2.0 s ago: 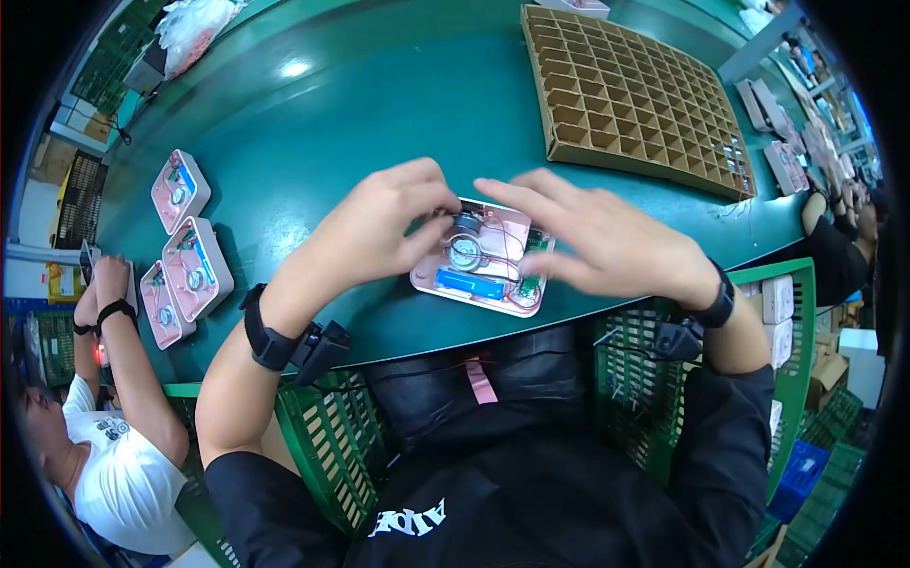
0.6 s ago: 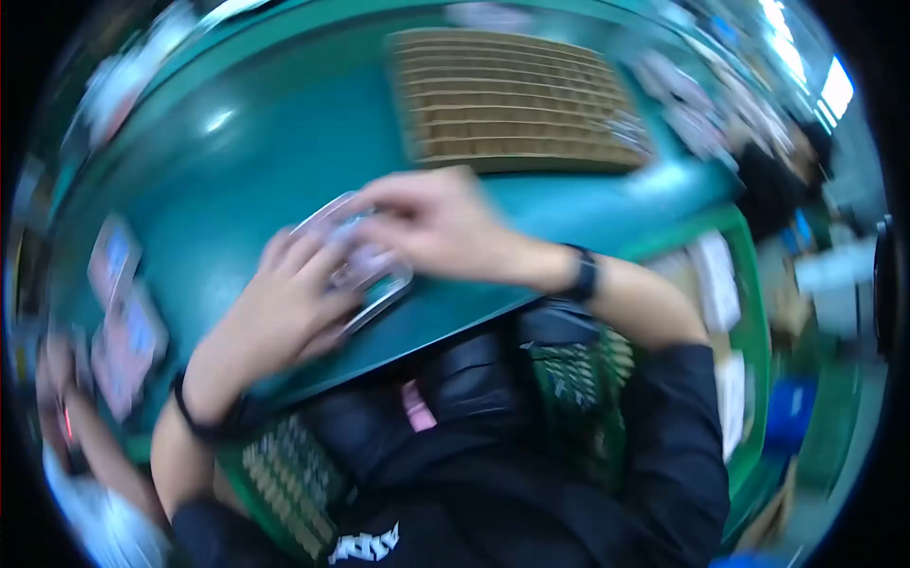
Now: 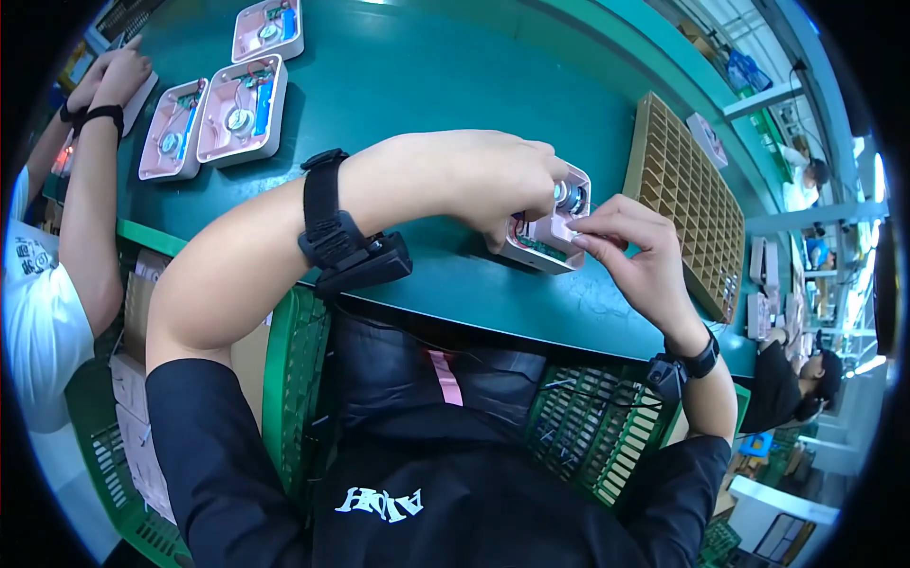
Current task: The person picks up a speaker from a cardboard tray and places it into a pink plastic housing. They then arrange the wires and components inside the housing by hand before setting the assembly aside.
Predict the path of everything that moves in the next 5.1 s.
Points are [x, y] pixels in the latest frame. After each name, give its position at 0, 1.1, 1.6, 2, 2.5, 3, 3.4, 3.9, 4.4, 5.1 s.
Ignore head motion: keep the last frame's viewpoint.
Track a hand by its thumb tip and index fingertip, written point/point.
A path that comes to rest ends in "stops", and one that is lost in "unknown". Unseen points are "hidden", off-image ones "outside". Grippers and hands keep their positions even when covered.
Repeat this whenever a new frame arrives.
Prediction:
pink plastic housing: [547, 220] [678, 299] [684, 307] [711, 323] [738, 111] stops
pink plastic housing: [269, 28] [269, 28] [269, 28] [269, 28] [269, 28] [266, 30] [289, 35] [491, 149] [580, 217] [567, 181]
small black wired speaker: hidden hidden hidden hidden hidden hidden [731, 284] [727, 270] [692, 267] [572, 260]
left hand: [496, 239]/[528, 213] [460, 219]/[491, 204] [470, 227]/[507, 202] [474, 222]/[485, 196] [472, 32]/[476, 12] [273, 56]/[280, 24] [297, 40]/[304, 26] [441, 176]/[463, 169] [567, 272]/[595, 227] [622, 290]/[574, 225]
right hand: [584, 239]/[576, 224] [511, 216]/[509, 206] [465, 213]/[482, 205] [561, 232]/[576, 225] [726, 289]/[731, 296] [712, 290]/[710, 299] [748, 271]/[738, 276] [750, 244]/[740, 246] [699, 248]/[669, 258] [570, 310]/[579, 240]

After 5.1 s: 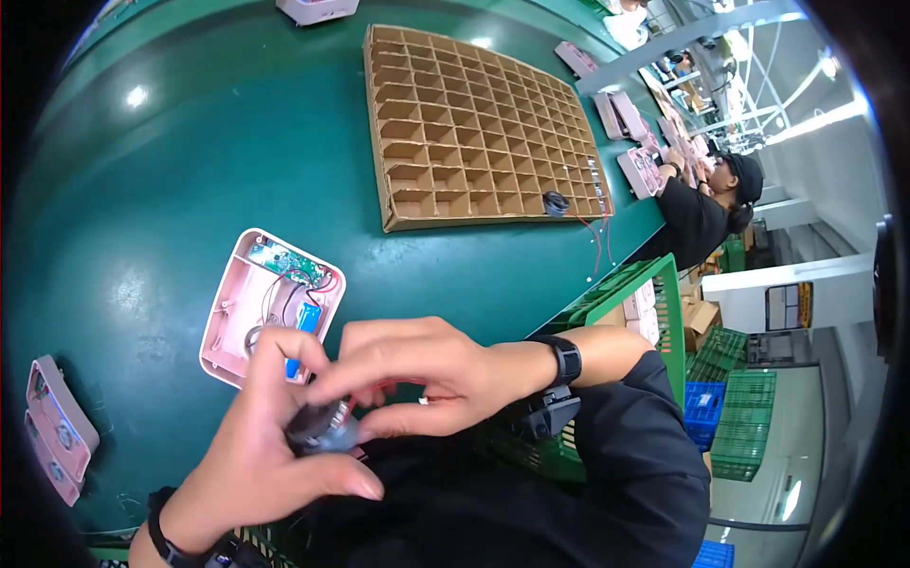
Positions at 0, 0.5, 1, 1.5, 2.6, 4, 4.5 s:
pink plastic housing: [273, 310] [273, 310] [273, 310] [280, 335] [318, 370] [237, 450] [240, 467]
small black wired speaker: [321, 427] [343, 324] [313, 316] [234, 295] [289, 310] [276, 276] [281, 267]
left hand: [380, 473]/[309, 354] [314, 356]/[307, 336] [293, 340]/[282, 323] [221, 315]/[211, 289] [279, 325]/[274, 316] [313, 386]/[295, 349] [319, 394]/[303, 357]
right hand: [370, 449]/[317, 387] [365, 354]/[338, 309] [350, 352]/[317, 285] [343, 352]/[264, 239] [367, 389]/[321, 266] [342, 349]/[326, 343] [347, 343]/[328, 333]

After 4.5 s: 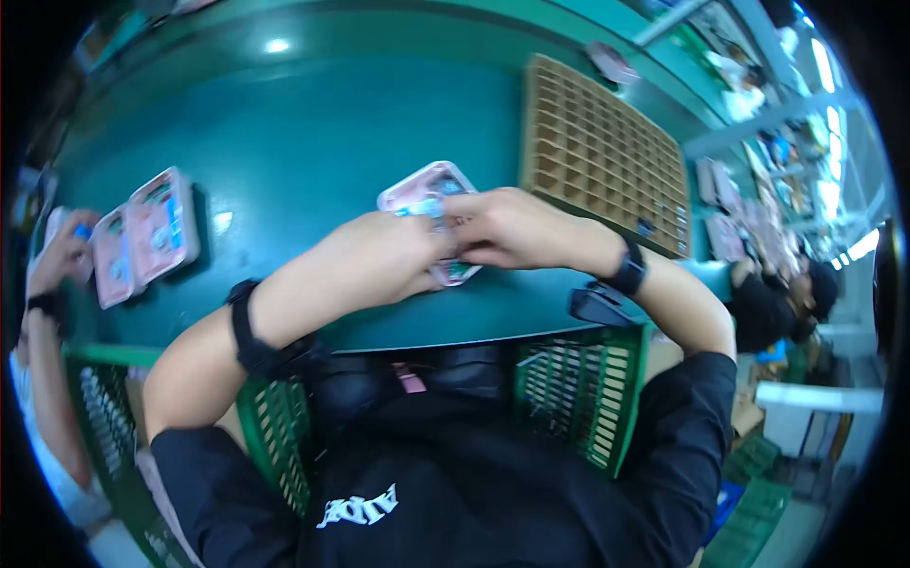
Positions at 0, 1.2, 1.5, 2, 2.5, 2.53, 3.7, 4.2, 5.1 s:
pink plastic housing: [432, 220] [431, 218] [633, 61] stops
pink plastic housing: [162, 224] [208, 206] [213, 190] [301, 165] [417, 236] [417, 236] [418, 237] [417, 236] [418, 244]
small black wired speaker: [644, 227] [644, 227] [647, 227] [651, 226] [496, 213] [479, 218] [400, 208] [398, 209] [403, 217]
left hand: [434, 286]/[433, 255] [223, 178]/[202, 173] [248, 164]/[239, 154] [301, 126]/[280, 126] [413, 199]/[399, 177] [423, 210]/[415, 186] [387, 210]/[388, 200] stops
right hand: [469, 260]/[459, 247] [432, 260]/[403, 223] [506, 119]/[516, 88] [647, 237]/[650, 214] [507, 234]/[513, 206] [492, 236]/[497, 209] [477, 220]/[466, 215] [467, 239]/[463, 226] [464, 237]/[461, 227]

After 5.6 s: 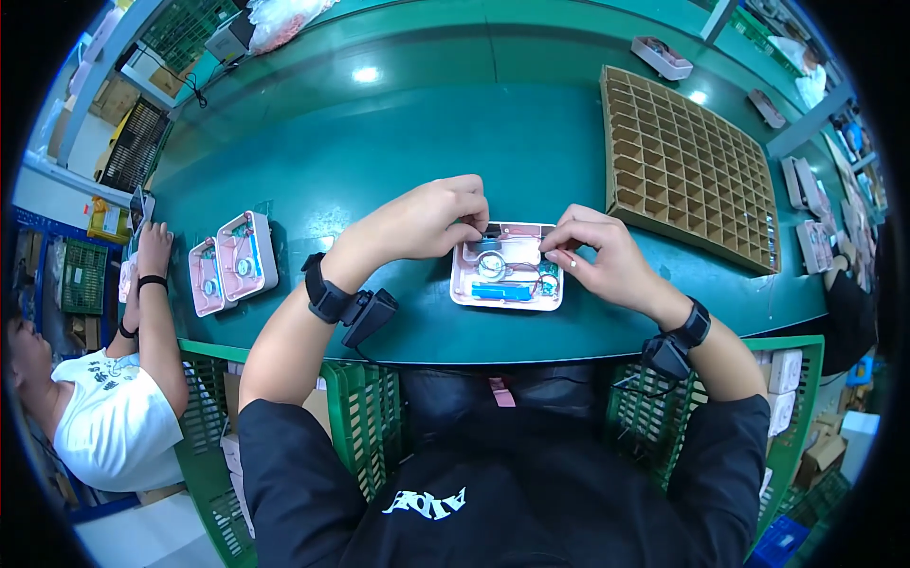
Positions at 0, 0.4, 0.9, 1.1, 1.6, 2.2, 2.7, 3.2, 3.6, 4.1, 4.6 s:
pink plastic housing: [508, 266] [507, 267] [505, 266] [504, 268] [502, 275] [498, 273] [489, 237] [480, 240] [477, 241] [481, 241] [464, 246]
small black wired speaker: [486, 236] [489, 240] [489, 242] [486, 241] [486, 249] [500, 227] [514, 205] [508, 198] [503, 193] hidden hidden
left hand: [474, 237]/[475, 230] [474, 234]/[472, 230] [485, 232]/[485, 221] [493, 236]/[496, 230] [498, 239]/[498, 238] [515, 319]/[527, 288] [468, 263]/[495, 259] [467, 261]/[479, 243] [469, 261]/[478, 247] [469, 258]/[484, 253] [298, 199]/[284, 197]

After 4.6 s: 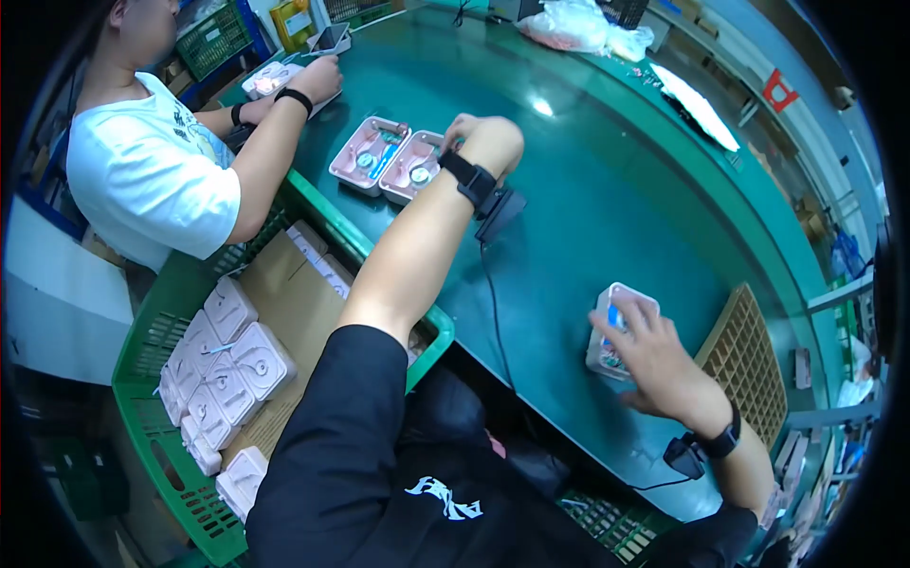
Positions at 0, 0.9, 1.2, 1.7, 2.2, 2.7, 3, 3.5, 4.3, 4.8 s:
pink plastic housing: [621, 331] [787, 307] stops
pink plastic housing: [419, 166] [550, 201] [578, 236] [625, 343] [638, 382] [638, 382] [638, 382] [624, 380] [620, 370] [619, 371]
small black wired speaker: hidden hidden [745, 462] [765, 448] [652, 369] [661, 370] [661, 366] [631, 347] stops
left hand: [492, 175]/[478, 161] [559, 187]/[555, 158] [571, 218]/[566, 198] [618, 314]/[637, 311] [643, 374]/[678, 358] [642, 373]/[668, 361] [643, 360]/[664, 361] [622, 346]/[629, 339] [612, 345]/[620, 336] [614, 343]/[621, 337]
right hand: [618, 376]/[607, 324] [759, 429]/[763, 427] [743, 461]/[750, 455] [778, 438]/[779, 435] [698, 373]/[684, 368] [648, 390]/[671, 364] [651, 377]/[671, 359] [608, 414]/[660, 352] [598, 411]/[655, 352] [598, 410]/[652, 351]

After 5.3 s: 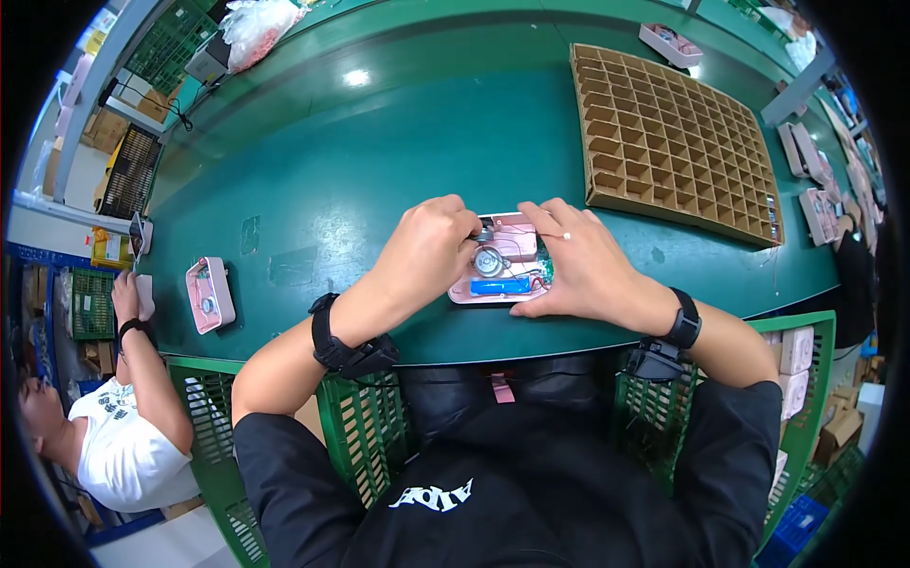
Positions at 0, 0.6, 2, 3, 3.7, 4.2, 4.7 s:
pink plastic housing: [502, 258] [508, 259] [466, 251] [497, 255] [420, 296] [481, 61] [481, 61]
pink plastic housing: [209, 294] [209, 294] [209, 294] [209, 294] [323, 266] [330, 251] [461, 235]
left hand: [472, 242]/[473, 232] [499, 296]/[510, 267] [455, 294]/[480, 273] [446, 285]/[458, 272] [333, 198]/[337, 195] [329, 212]/[326, 208] [418, 214]/[395, 224]
right hand: [524, 309]/[525, 208] [569, 278]/[543, 246] [512, 271]/[515, 262] [474, 258]/[479, 250] [495, 306]/[459, 294] [599, 110]/[605, 102] [770, 208]/[780, 215]

